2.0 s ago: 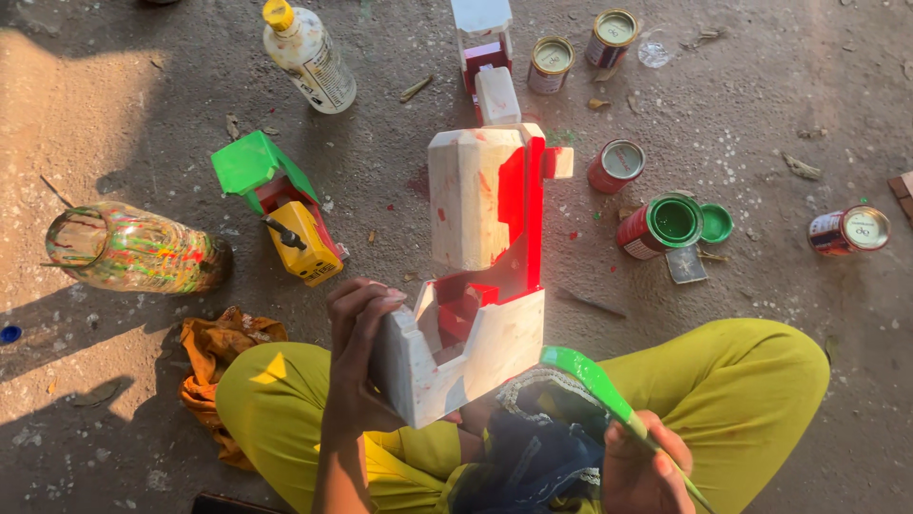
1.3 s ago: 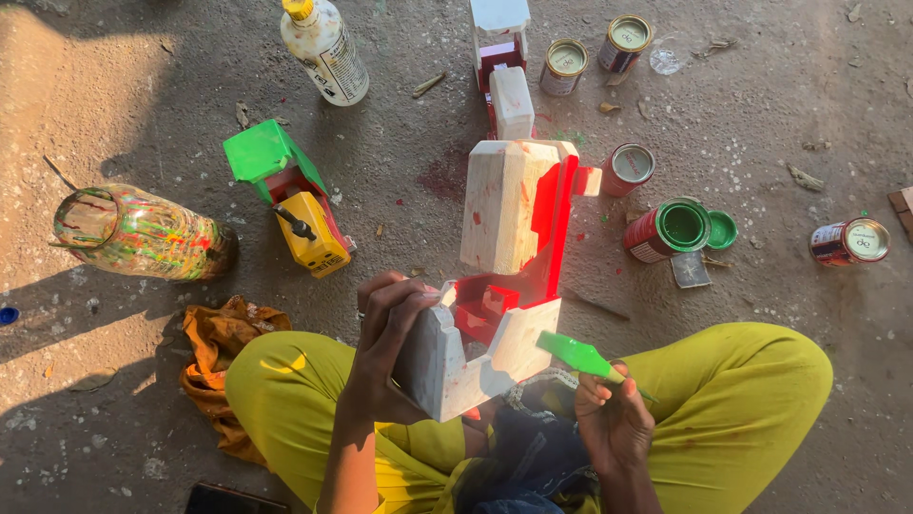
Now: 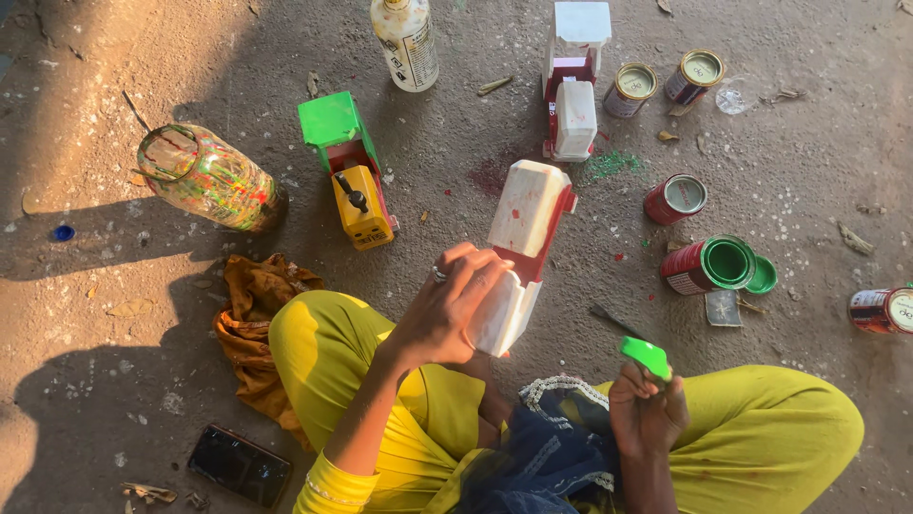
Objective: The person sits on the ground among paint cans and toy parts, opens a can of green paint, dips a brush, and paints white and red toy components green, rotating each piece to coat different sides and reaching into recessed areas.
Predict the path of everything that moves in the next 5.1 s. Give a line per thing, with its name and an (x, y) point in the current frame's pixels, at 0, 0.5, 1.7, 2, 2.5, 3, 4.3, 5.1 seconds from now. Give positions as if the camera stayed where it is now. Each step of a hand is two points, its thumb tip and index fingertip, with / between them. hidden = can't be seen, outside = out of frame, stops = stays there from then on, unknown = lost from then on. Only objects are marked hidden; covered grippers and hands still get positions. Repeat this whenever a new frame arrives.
white and red wooden toy truck: (516, 257) (524, 265) (595, 284) (525, 254) (515, 265) (512, 277) stops
green paintbrush: (653, 366) (606, 356) (676, 426) (641, 375) (605, 353) (589, 353) (590, 361) (598, 365)
left hand: (500, 344)/(509, 263) (467, 345)/(500, 269) (503, 436)/(520, 414) (514, 362)/(488, 269) (498, 360)/(469, 260) (489, 375)/(464, 274) (479, 376)/(461, 283) (481, 381)/(458, 282)
right hand: (683, 383)/(671, 377) (632, 368)/(624, 359) (697, 414)/(678, 397) (672, 380)/(654, 361) (632, 367)/(623, 358) (617, 366)/(608, 356) (613, 368)/(608, 361) (621, 378)/(617, 369)

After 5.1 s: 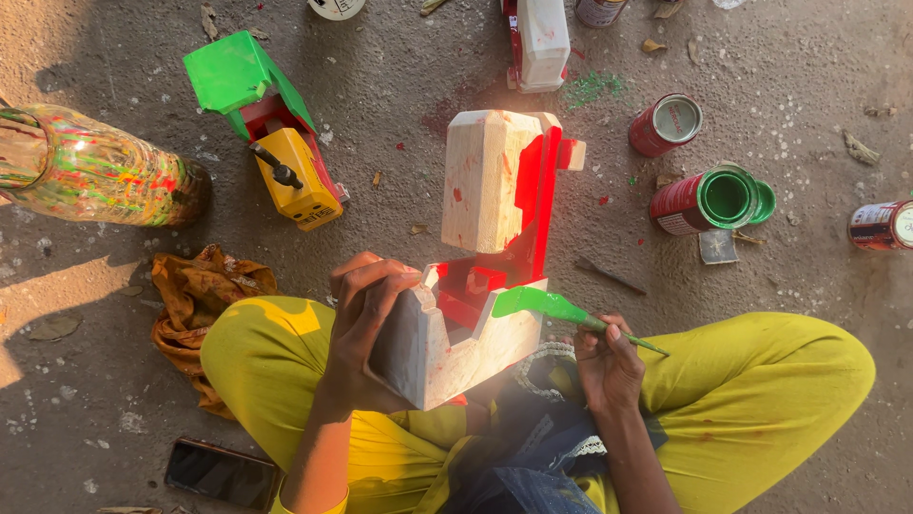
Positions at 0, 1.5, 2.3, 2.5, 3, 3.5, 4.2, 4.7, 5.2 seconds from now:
white and red wooden toy truck: (478, 264) (454, 292) (446, 319) (448, 318) (450, 318) stops
green paintbrush: (588, 321) (580, 326) (593, 333) (598, 331) (592, 338) (590, 343) (611, 339) stops
left hand: (457, 382)/(414, 274) (404, 414)/(356, 317) (405, 442)/(341, 347) (415, 449)/(342, 360) (432, 468)/(348, 350) (436, 476)/(347, 358) (395, 431)/(348, 352) (401, 440)/(348, 357) (435, 467)/(351, 364)
right hand: (613, 332)/(609, 323) (616, 335)/(608, 327) (623, 341)/(613, 330) (627, 339)/(618, 330) (632, 347)/(620, 337) (626, 349)/(615, 340) (646, 353)/(636, 342) (639, 347)/(629, 339) (636, 348)/(625, 339)

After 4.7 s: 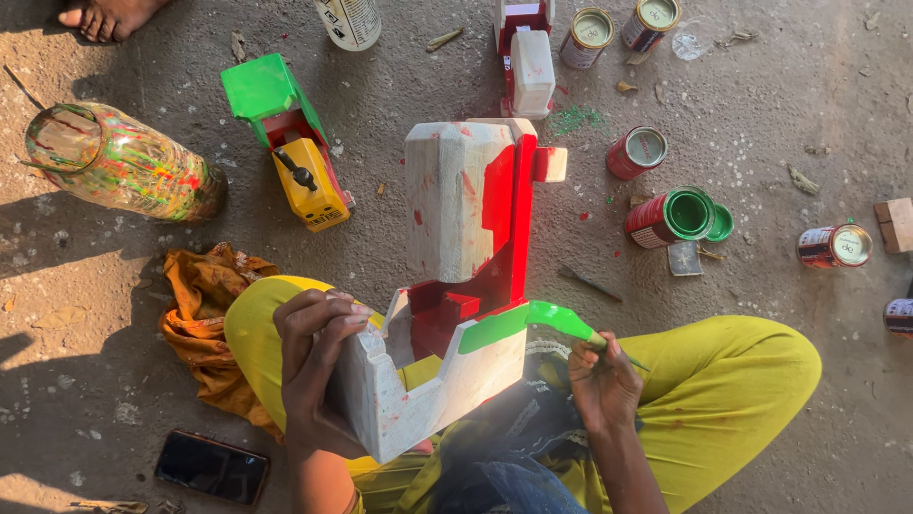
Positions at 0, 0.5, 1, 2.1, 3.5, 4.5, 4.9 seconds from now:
white and red wooden toy truck: (451, 290) (454, 291) (457, 291) (441, 219) (445, 211) (448, 219) (449, 221)
green paintbrush: (588, 334) (585, 332) (578, 334) (605, 325) (514, 341) stops
left hand: (408, 390)/(367, 315) (437, 414)/(370, 320) (422, 398)/(374, 313) (447, 326)/(370, 231) (472, 293)/(424, 217) (471, 300)/(448, 226) (475, 302)/(450, 228)
right hand: (615, 344)/(606, 336) (612, 344)/(603, 336) (607, 344)/(596, 337) (645, 339)/(616, 318) (510, 339)/(511, 318) (503, 332)/(503, 316) (499, 334)/(498, 315)

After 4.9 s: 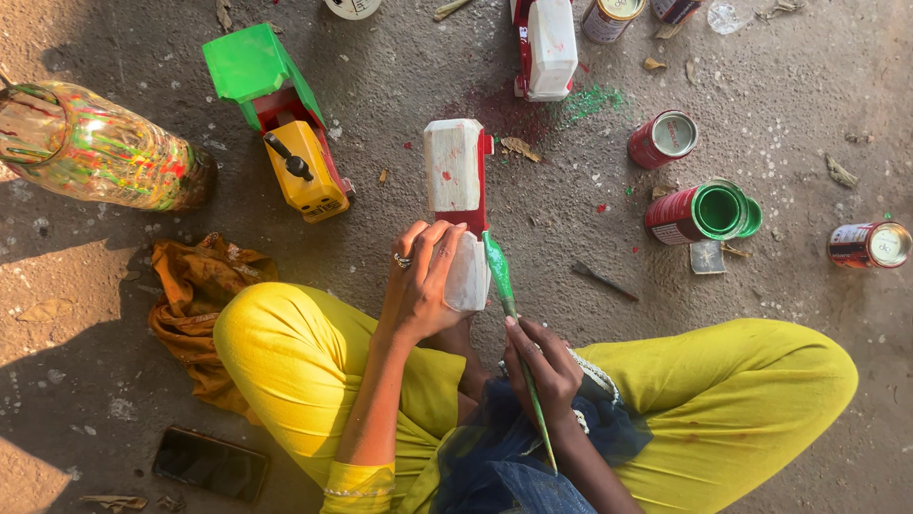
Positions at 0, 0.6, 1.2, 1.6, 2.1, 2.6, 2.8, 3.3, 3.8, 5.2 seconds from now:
white and red wooden toy truck: (459, 216) (461, 217) (463, 217) (471, 216) (484, 225) (483, 228) (480, 230) (482, 230) (481, 230) (461, 214)
green paintbrush: (521, 347) (550, 365) (578, 354) (612, 310) (607, 282) (584, 291) (587, 293) (575, 300) (566, 306) (558, 296)
left hand: (484, 303)/(460, 225) (484, 308)/(460, 225) (485, 309)/(460, 227) (477, 302)/(469, 224) (469, 289)/(486, 232) (468, 294)/(483, 238) (466, 297)/(482, 239) (468, 301)/(482, 240) (468, 308)/(480, 242) (443, 292)/(431, 199)
right hand: (511, 338)/(511, 319) (539, 352)/(541, 333) (569, 344)/(566, 326) (603, 315)/(603, 294) (574, 284)/(583, 275) (555, 293)/(562, 285) (553, 295)/(560, 287) (549, 299)/(557, 290) (547, 303)/(551, 297) (544, 296)/(553, 293)

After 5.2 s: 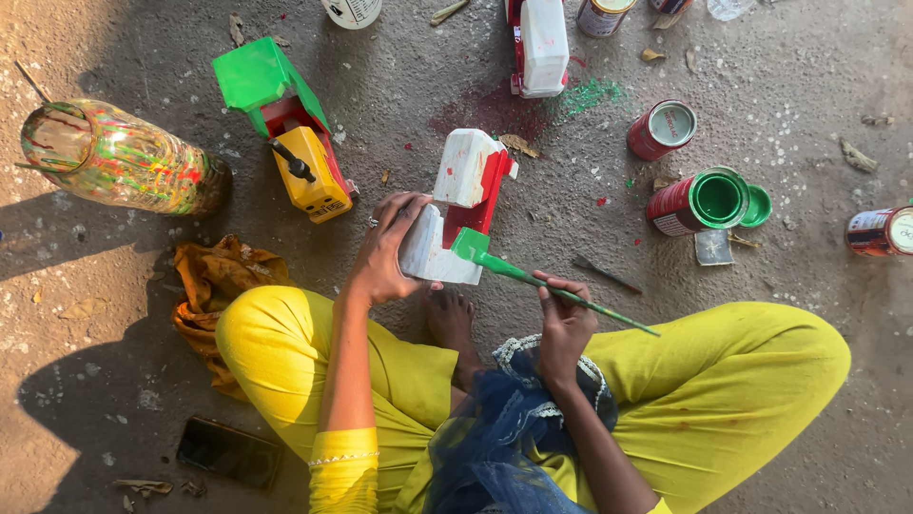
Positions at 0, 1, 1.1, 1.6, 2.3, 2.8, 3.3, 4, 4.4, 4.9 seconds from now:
white and red wooden toy truck: (456, 210) (458, 207) (459, 208) (456, 205) (456, 203) (454, 201) (454, 195) (451, 196) (443, 192) (438, 193)
green paintbrush: (556, 288) (785, 232) (797, 237) (765, 246) (718, 291) (721, 292) (745, 292) (722, 280) (540, 248) (511, 263)
left hand: (442, 286)/(426, 196) (430, 274)/(423, 181) (430, 274)/(422, 181) (432, 264)/(421, 173) (430, 260)/(436, 185) (429, 253)/(429, 178) (425, 249)/(425, 174) (420, 243)/(419, 169) (418, 230)/(404, 153) (420, 238)/(406, 161)
right hand: (543, 289)/(551, 285) (758, 212)/(768, 225) (771, 214)/(779, 218) (758, 225)/(762, 224) (725, 272)/(732, 250) (726, 275)/(732, 254) (764, 292)/(755, 264) (739, 294)/(742, 266) (568, 260)/(558, 247) (526, 259)/(512, 248)

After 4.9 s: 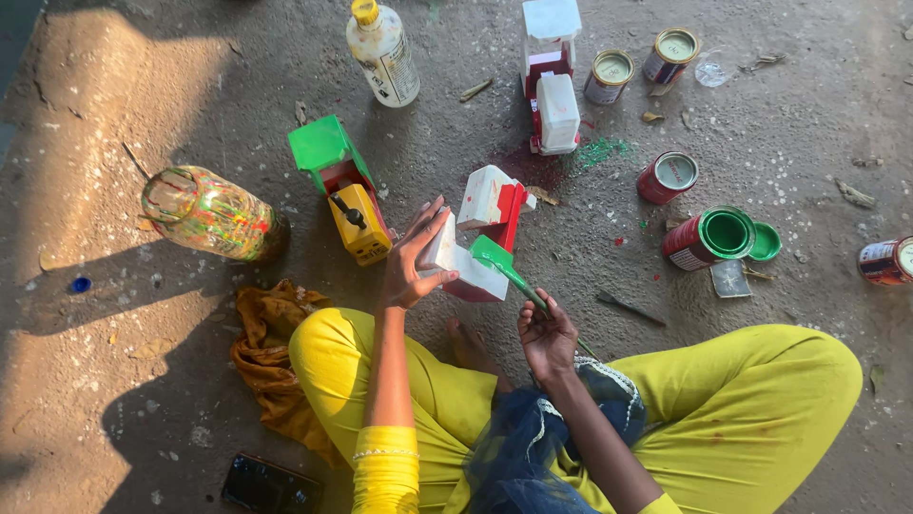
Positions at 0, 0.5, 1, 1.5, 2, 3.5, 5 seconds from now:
green paintbrush: (539, 301) (536, 301) (538, 301) (549, 312) (562, 313) (538, 288) (555, 303)
left hand: (458, 276)/(446, 209) (460, 277)/(448, 212) (462, 279)/(449, 213) (460, 276)/(445, 212) (450, 267)/(439, 203) (437, 253)/(428, 196) (441, 256)/(430, 197)
right hand: (553, 297)/(540, 287) (554, 300)/(539, 290) (557, 301)/(543, 290) (568, 314)/(553, 303) (578, 309)/(562, 300) (550, 284)/(543, 281) (565, 304)/(557, 297)

